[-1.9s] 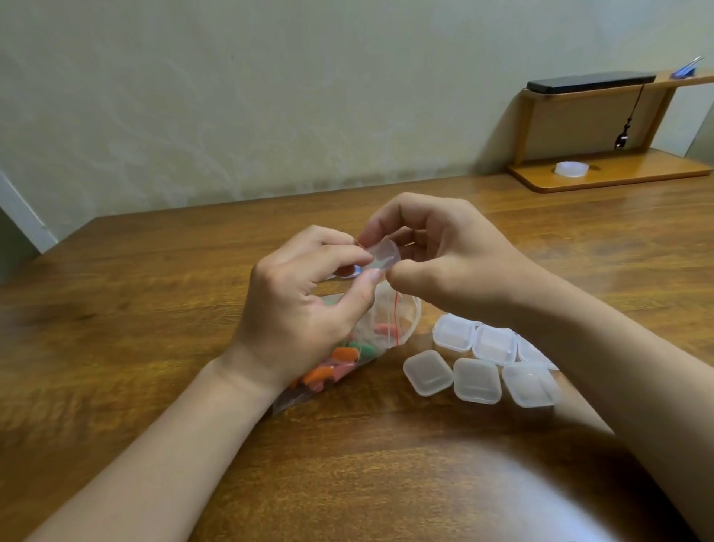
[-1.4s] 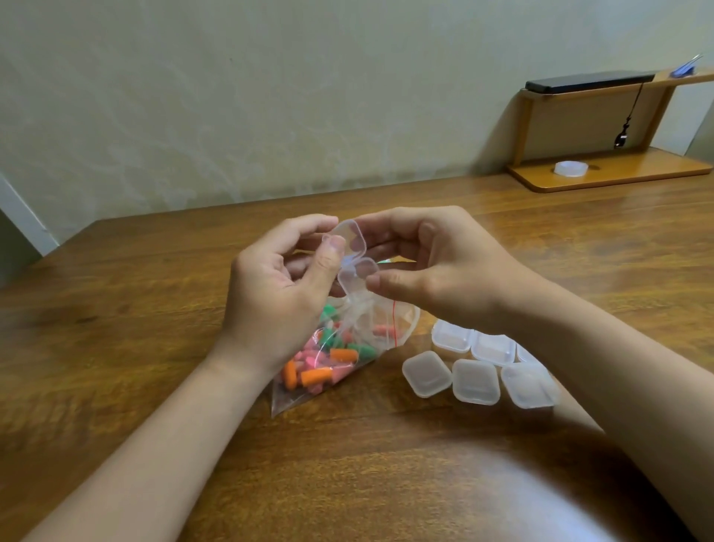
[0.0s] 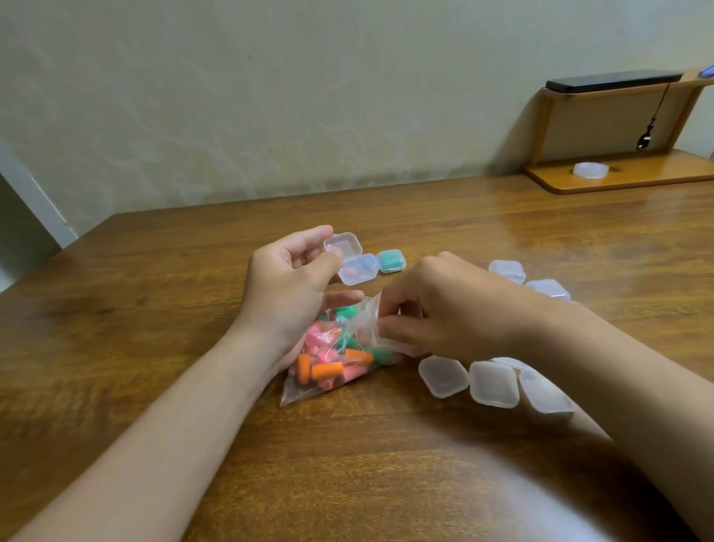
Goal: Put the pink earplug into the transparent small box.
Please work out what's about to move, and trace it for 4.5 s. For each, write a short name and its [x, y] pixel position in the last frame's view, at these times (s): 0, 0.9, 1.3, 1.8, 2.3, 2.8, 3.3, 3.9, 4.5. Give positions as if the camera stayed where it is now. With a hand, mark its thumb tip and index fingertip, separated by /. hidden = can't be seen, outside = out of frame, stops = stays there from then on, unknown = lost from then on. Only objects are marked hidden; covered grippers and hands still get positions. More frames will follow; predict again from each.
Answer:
small transparent hinged box: [351, 259] [349, 258] [351, 259] [356, 258] [371, 257] [369, 258] [350, 268] [341, 263] [344, 263]
pink foam earplug: hidden hidden hidden [417, 280] [371, 265] [376, 268] [357, 274] stops
left hand: [340, 254]/[332, 227] [334, 248]/[326, 221] [339, 248]/[332, 218] [343, 255]/[340, 215] [357, 258]/[361, 213] [378, 270]/[362, 216] [362, 272]/[347, 231] [344, 270]/[336, 229] [351, 266]/[333, 227]
right hand: [378, 322]/[394, 336] [396, 332]/[421, 342] [390, 344]/[412, 346] [420, 276]/[411, 271] [380, 267]/[384, 257] [400, 263]/[384, 260] [406, 301]/[418, 314] [394, 303]/[353, 263] [381, 320]/[368, 323]

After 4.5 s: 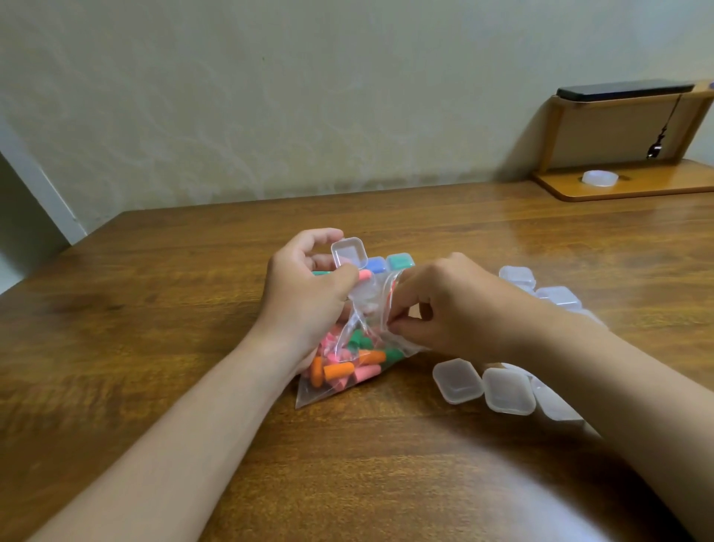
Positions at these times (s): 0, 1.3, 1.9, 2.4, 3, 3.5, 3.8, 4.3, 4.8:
small transparent hinged box: [355, 266] [363, 260] [368, 248] [370, 247] [385, 249] [386, 252] [389, 253] [394, 262] [437, 263]
zip bag of colorful earplugs: [357, 341] [373, 342] [373, 342] [373, 342] [373, 342] [373, 342] [373, 342] [373, 342] [382, 348]
pink foam earplug: [365, 274] [374, 271] [382, 256] [383, 254] [384, 254] [387, 250] [389, 251] [394, 260] [437, 261]
pink foam earplug: hidden [420, 253] [383, 267] [383, 269] [385, 258] [390, 255] [391, 256] [395, 264] [437, 265]
left hand: [362, 269]/[345, 230] [378, 266]/[357, 225] [381, 251]/[353, 210] [383, 256]/[349, 213] [398, 276]/[388, 222] [392, 258]/[389, 234] [391, 260]/[390, 239] [393, 271]/[394, 241] [384, 299]/[399, 306]
right hand: [391, 323]/[379, 326] [422, 253]/[411, 240] [391, 253]/[388, 257] [384, 260]/[392, 247] [394, 241]/[399, 234] [398, 256]/[393, 241] [400, 258]/[395, 245] [400, 266]/[393, 250] [442, 264]/[437, 250]

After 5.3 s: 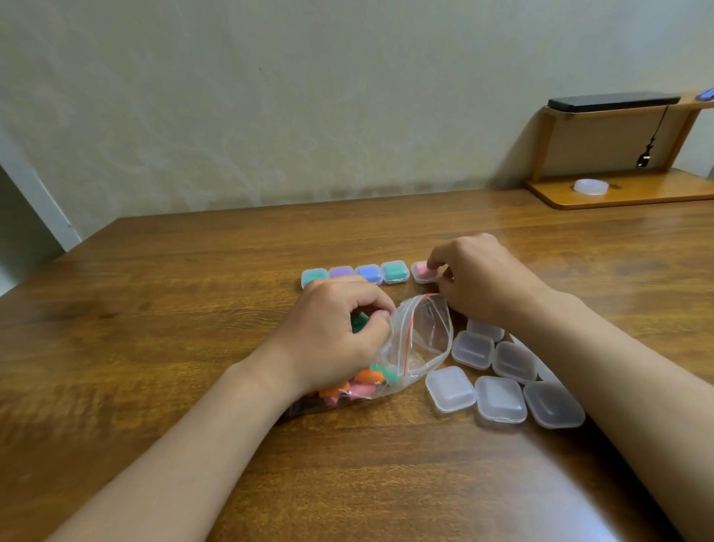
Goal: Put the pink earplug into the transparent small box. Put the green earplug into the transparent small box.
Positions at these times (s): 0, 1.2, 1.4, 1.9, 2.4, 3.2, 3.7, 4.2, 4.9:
small transparent hinged box: [514, 284] [514, 284] [514, 284] hidden hidden [398, 272] [388, 263] [392, 266] [394, 261]
left hand: [382, 312]/[399, 319] [383, 310]/[397, 316] [382, 311]/[399, 317] [382, 312]/[399, 317] [381, 311]/[397, 317] [408, 296]/[389, 243] [395, 279]/[382, 240] [398, 283]/[387, 238] [399, 277]/[386, 231]
right hand: [439, 274]/[425, 262] [495, 241]/[471, 227] [506, 261]/[486, 247] [491, 275]/[484, 257] [484, 279]/[487, 266] [389, 267]/[405, 259] [411, 279]/[383, 238] stops

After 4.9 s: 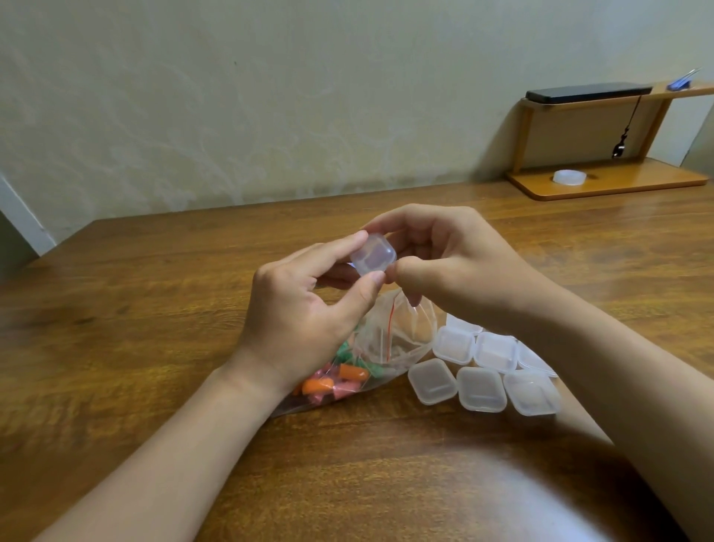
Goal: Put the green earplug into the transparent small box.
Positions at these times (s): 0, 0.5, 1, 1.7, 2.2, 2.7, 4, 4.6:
small transparent hinged box: [371, 256] [375, 257] [339, 272] [338, 275] [333, 275] [336, 276] [353, 269] [368, 277]
zip bag of colorful earplugs: [359, 355] [359, 355] [359, 355] [341, 354] [343, 358] [341, 360] [356, 359] [356, 359]
green foam earplug: hidden hidden hidden hidden hidden hidden [393, 266] [371, 289]
left hand: [378, 272]/[364, 226] [353, 249]/[359, 235] [324, 244]/[327, 235] [319, 266]/[332, 247] [316, 265]/[329, 247] [317, 262]/[331, 245] [329, 265]/[338, 222] [350, 272]/[362, 223]
right hand: [394, 271]/[364, 238] [402, 272]/[366, 250] [408, 266]/[399, 253] [389, 322]/[361, 335] [374, 326]/[411, 349] [371, 375]/[375, 364] [405, 266]/[404, 259] [378, 283]/[363, 282]

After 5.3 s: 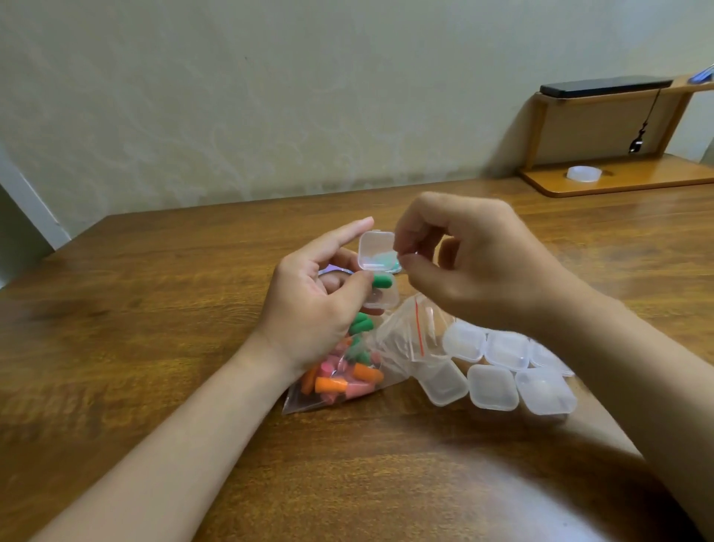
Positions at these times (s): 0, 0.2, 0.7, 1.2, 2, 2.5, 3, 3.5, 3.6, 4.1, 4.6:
small transparent hinged box: [379, 270] [375, 270] [363, 267] [356, 261] [356, 261] [354, 260] [355, 261] [367, 267] stops
zip bag of colorful earplugs: [367, 355] [367, 355] [360, 356] [355, 353] [346, 357] [352, 348] [366, 352] stops
green foam earplug: [382, 282] [378, 280] [369, 275] [360, 271] [360, 270] [360, 269] [360, 270] [372, 277] stops
green foam earplug: hidden hidden hidden hidden hidden [359, 323] [408, 289] [389, 264] [384, 273] [380, 275] [374, 282]
left hand: [371, 273]/[372, 218] [360, 274]/[366, 224] [348, 270]/[355, 224] [339, 264]/[345, 222] [339, 262]/[340, 219] [342, 261]/[339, 219] [340, 261]/[337, 216] [354, 269]/[355, 223] [355, 268]/[356, 221] [358, 265]/[355, 221] [360, 264]/[354, 220]
right hand: [407, 261]/[398, 252] [435, 280]/[434, 276] [401, 339]/[395, 355] [383, 306]/[437, 320] [370, 336]/[372, 372] [377, 312]/[418, 327] [417, 276]/[414, 280] [401, 257]/[397, 252] [394, 266]/[387, 261] [390, 264]/[382, 258] [385, 277]/[366, 265]

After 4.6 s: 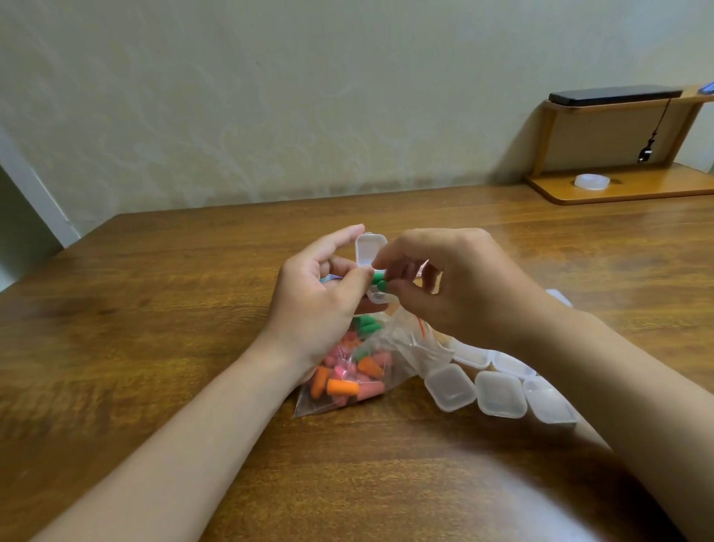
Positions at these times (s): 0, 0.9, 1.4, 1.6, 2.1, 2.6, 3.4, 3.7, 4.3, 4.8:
small transparent hinged box: [374, 268] [390, 268] [391, 268] [390, 270] [369, 248] [347, 235] [454, 259] stops
green foam earplug: [378, 276] [390, 266] [391, 267] [390, 268] [369, 246] [347, 233] [453, 256] stops
green foam earplug: [383, 286] [392, 271] [392, 271] [391, 273] [370, 252] [348, 239] [454, 261] [452, 263] stops
left hand: [368, 267]/[364, 224] [375, 268]/[387, 251] [382, 281]/[390, 247] [381, 283]/[388, 250] [361, 258]/[365, 229] [335, 244]/[336, 214] [379, 290]/[388, 281] [379, 293]/[389, 290] [382, 289]/[390, 294] [396, 300]/[401, 314]
right hand: [394, 282]/[376, 269] [396, 279]/[384, 227] [400, 274]/[387, 254] [401, 275]/[389, 258] [413, 248]/[392, 231] [428, 237]/[408, 223] [466, 255]/[462, 247] [470, 260]/[460, 249] [463, 261]/[452, 247] [459, 276]/[441, 275]

